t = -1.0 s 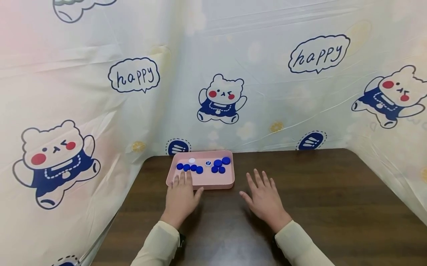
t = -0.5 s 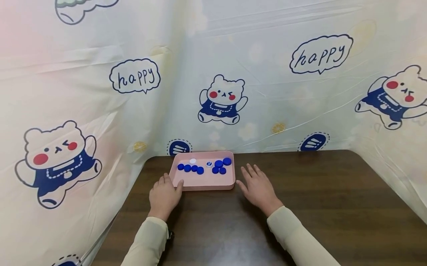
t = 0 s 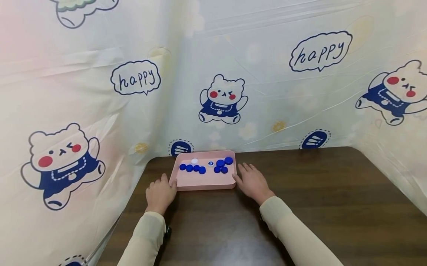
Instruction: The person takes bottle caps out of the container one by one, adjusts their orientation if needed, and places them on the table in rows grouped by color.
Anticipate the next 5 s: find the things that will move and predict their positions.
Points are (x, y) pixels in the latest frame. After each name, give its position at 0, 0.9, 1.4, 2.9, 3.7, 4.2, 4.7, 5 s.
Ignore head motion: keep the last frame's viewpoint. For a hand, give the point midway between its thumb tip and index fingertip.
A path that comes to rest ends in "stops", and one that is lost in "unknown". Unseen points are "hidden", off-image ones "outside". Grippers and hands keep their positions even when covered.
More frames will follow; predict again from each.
pink plastic tray: (204, 170) (204, 170) (205, 171) (215, 180) (226, 183) (234, 184) (241, 187) (242, 189)
left hand: (163, 179) (164, 182) (165, 183) (174, 192) (185, 194) (193, 195) (198, 200) (199, 201)
right hand: (230, 170) (229, 173) (231, 175) (242, 184) (255, 187) (264, 187) (272, 193) (274, 194)

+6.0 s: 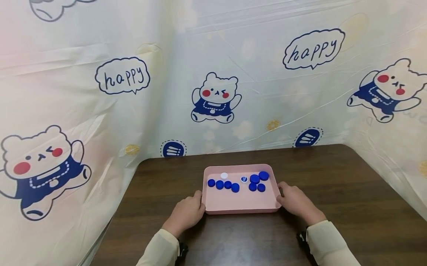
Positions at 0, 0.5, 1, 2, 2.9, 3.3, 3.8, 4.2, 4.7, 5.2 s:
left hand: (196, 202) (196, 183) (200, 170) stops
right hand: (273, 193) (272, 192) (272, 191) (271, 188) (251, 173) (245, 167) (245, 171) (242, 169) (246, 173) (245, 178)

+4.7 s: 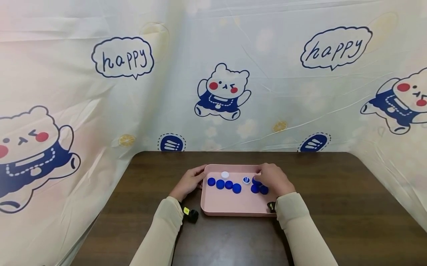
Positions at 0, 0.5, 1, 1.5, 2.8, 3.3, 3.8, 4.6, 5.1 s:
large blue bottle cap: (256, 181) (256, 179) (256, 178) (255, 178) (254, 170) (251, 167) (245, 172) (221, 186) (209, 206)
right hand: (249, 176) (248, 180) (247, 180) (247, 179) (246, 172) (243, 168) (235, 171) (212, 187) (197, 208)

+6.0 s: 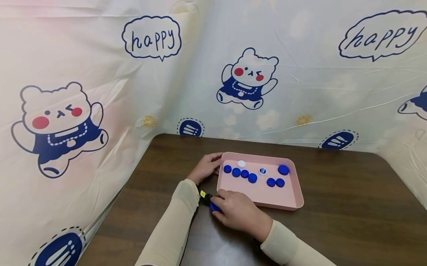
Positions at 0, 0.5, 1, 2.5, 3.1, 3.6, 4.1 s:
right hand: (205, 207) (204, 211) (205, 217) (204, 216) (204, 216) (207, 216) (217, 217)

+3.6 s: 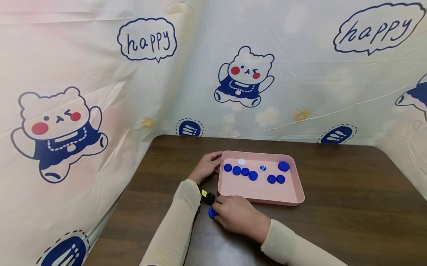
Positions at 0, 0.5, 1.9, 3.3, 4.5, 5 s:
right hand: (208, 215) (218, 216) (247, 186) (269, 168) (271, 168) (273, 169)

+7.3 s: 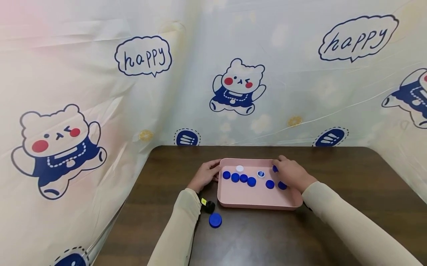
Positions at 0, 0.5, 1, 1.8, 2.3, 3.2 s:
large blue bottle cap: (276, 168) (276, 167) (276, 167) (279, 170) (272, 174) (268, 174)
right hand: (267, 170) (267, 169) (268, 168) (269, 172) (262, 175) (258, 177)

